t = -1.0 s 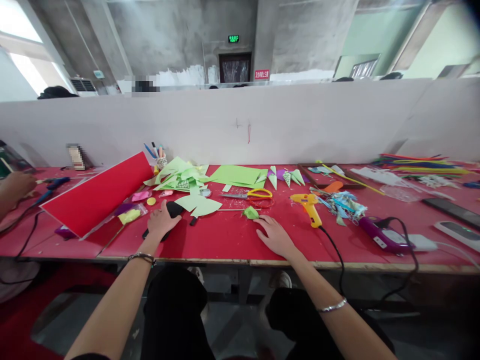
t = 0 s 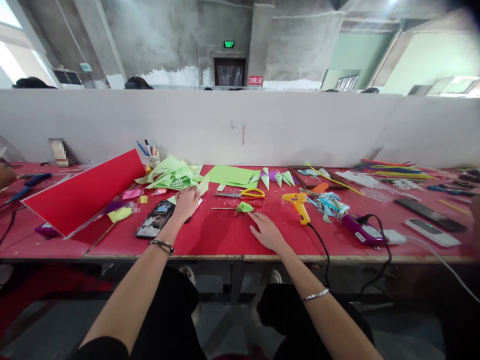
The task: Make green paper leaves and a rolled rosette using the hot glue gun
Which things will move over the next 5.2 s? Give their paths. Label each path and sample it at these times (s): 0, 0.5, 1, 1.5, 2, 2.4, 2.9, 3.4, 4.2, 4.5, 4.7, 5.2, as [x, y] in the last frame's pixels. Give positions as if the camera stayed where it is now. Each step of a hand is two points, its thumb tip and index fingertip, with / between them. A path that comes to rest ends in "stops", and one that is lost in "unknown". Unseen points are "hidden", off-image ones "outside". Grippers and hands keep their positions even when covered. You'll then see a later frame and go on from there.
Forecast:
light green paper leaf cutout: [198, 197] [234, 227] [236, 226] [240, 246] [244, 235] [243, 233] [244, 244] [235, 249] [244, 246] [239, 242] [238, 240] [240, 230]
left hand: [199, 191]/[201, 190] [232, 224]/[232, 223] [234, 231]/[231, 229] [235, 239]/[235, 224] [224, 244]/[240, 235] [237, 247]/[242, 244] [237, 235]/[238, 235] [237, 232]/[237, 236] [238, 232]/[237, 234] [237, 225]/[237, 230] [236, 222]/[237, 221] [234, 217]/[245, 222]
right hand: [252, 226]/[248, 213] [249, 233]/[242, 217] [247, 234]/[244, 235] [245, 234]/[243, 227] [252, 227]/[252, 218] [249, 232]/[250, 219] [251, 245]/[241, 227] [244, 248]/[243, 247] [248, 234]/[249, 237] [245, 243]/[244, 242] [247, 243]/[243, 239] [251, 231]/[247, 231]

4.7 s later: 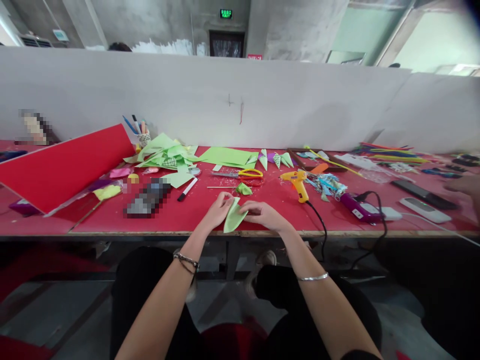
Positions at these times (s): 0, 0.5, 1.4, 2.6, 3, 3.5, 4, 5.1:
light green paper leaf cutout: [234, 216] [236, 206] [246, 201] [247, 206] [250, 201] [248, 198] [246, 199] [244, 204]
left hand: [233, 197]/[233, 198] [230, 193]/[241, 199] [242, 202]/[243, 192] [243, 204]/[248, 197] [248, 208]/[247, 198] [244, 205]/[244, 195] [240, 203]/[242, 195] [241, 201]/[239, 186]
right hand: [244, 218]/[239, 214] [247, 206]/[243, 206] [244, 207]/[240, 207] [249, 198]/[248, 200] [251, 198]/[251, 195] [252, 198]/[250, 196] [255, 204]/[254, 205] [249, 208]/[245, 203]

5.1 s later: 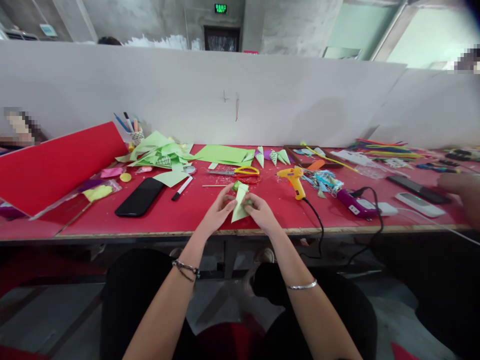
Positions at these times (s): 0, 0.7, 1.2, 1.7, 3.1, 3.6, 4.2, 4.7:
light green paper leaf cutout: [240, 203] [236, 203] [239, 194] [236, 193] [224, 179] [221, 183] [223, 186] [225, 185]
yellow hot glue gun: [293, 177] [293, 177] [291, 176] [282, 179] [275, 155] [261, 151] [258, 154] [257, 154]
left hand: [236, 200]/[234, 184] [237, 201]/[237, 194] [234, 197]/[234, 207] [229, 195]/[232, 202] [212, 171]/[211, 184] [209, 170]/[206, 184] [211, 170]/[207, 184] [212, 169]/[210, 181]
right hand: [244, 207]/[241, 201] [247, 205]/[242, 200] [289, 187]/[301, 179] [276, 187]/[278, 189] [256, 170]/[272, 170] [254, 166]/[263, 165] [258, 170]/[262, 168] [259, 170]/[262, 167]

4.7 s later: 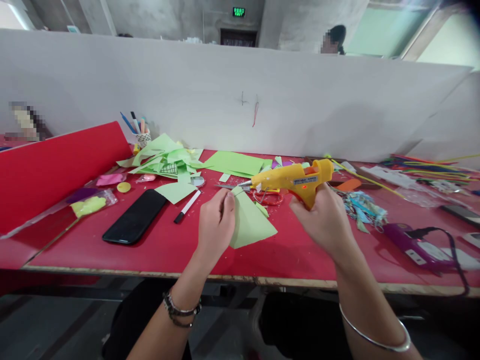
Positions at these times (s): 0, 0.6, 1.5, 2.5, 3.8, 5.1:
light green paper leaf cutout: [249, 221] [249, 221] [243, 216] [248, 219] [244, 217] [239, 215]
left hand: [231, 194]/[227, 213] [230, 195]/[228, 212] [224, 189]/[219, 209] [230, 192]/[226, 211] [226, 192]/[223, 210] [222, 191]/[219, 209]

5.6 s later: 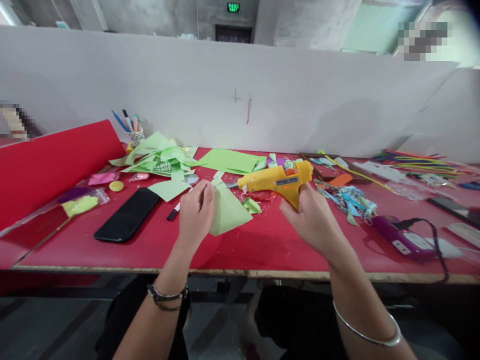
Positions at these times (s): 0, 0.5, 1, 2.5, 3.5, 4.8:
light green paper leaf cutout: [227, 210] [229, 211] [228, 211] [222, 209] [215, 204] [205, 201]
left hand: [211, 186]/[207, 203] [213, 186]/[209, 204] [211, 186]/[208, 204] [205, 184]/[200, 203] [196, 181]/[193, 200] [186, 176]/[181, 198]

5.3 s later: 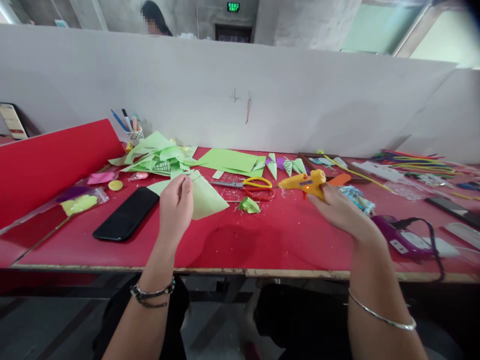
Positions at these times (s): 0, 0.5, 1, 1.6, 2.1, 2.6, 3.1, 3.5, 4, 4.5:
light green paper leaf cutout: [205, 197] [226, 199] [226, 219] [222, 212] [242, 221] [239, 226] [236, 224] [237, 221] [238, 219] [246, 216]
yellow hot glue gun: [307, 184] [309, 189] [310, 195] stops
left hand: [190, 180]/[186, 197] [212, 186]/[211, 198] [218, 191]/[216, 199] [207, 187]/[207, 195] [226, 195]/[234, 200] [227, 200]/[230, 210] [229, 201]/[226, 211] [227, 202]/[222, 211] [228, 203]/[225, 211] [228, 194]/[229, 203]

